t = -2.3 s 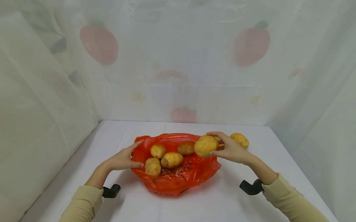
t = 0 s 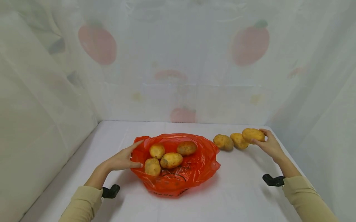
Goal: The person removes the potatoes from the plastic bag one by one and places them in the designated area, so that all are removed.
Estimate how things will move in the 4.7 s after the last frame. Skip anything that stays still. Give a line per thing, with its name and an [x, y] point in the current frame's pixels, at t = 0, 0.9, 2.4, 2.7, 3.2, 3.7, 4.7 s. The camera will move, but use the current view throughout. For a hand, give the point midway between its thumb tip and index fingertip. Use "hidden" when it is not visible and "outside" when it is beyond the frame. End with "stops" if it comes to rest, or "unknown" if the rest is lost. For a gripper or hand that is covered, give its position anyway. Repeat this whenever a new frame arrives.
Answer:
smooth yellow potato: [253, 136] [260, 139] [258, 143] stops
right hand: [254, 134] [261, 137] [259, 141] unknown

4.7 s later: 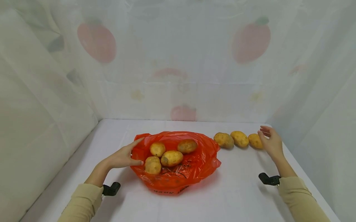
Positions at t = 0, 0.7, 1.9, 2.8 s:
right hand: [258, 129] [235, 129] [207, 136] [184, 141]

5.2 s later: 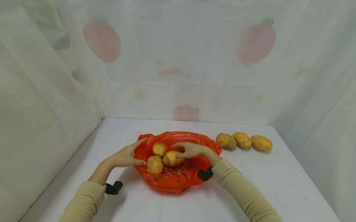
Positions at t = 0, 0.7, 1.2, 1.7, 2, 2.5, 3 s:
yellow potato with a brown end: [174, 158] [173, 159] [173, 158] [174, 156] [174, 154] [177, 151] [184, 149]
right hand: [169, 153] [166, 158] [166, 158] [167, 156] [168, 155] [171, 151] [177, 149]

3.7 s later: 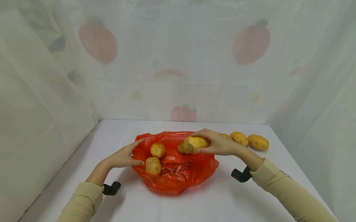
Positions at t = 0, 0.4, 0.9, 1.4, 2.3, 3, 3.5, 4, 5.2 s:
yellow potato with a brown end: [196, 145] [207, 139] [219, 135] [228, 134] [230, 145] [229, 150] [229, 153] stops
right hand: [190, 145] [202, 139] [215, 133] [225, 134] [228, 144] [225, 150] [225, 152] stops

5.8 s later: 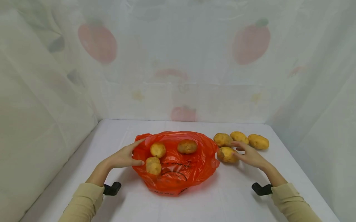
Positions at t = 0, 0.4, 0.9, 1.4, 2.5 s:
right hand: [228, 149] [228, 144] [224, 142] [217, 142] [194, 139]

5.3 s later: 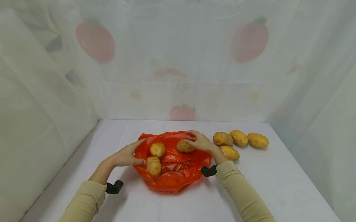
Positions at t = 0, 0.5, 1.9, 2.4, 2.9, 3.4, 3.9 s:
brownish potato: [186, 146] [186, 144] [186, 143] [185, 141] [186, 141] [190, 139] [199, 136]
right hand: [181, 138] [182, 140] [183, 142] [183, 140] [184, 141] [189, 139] [199, 137]

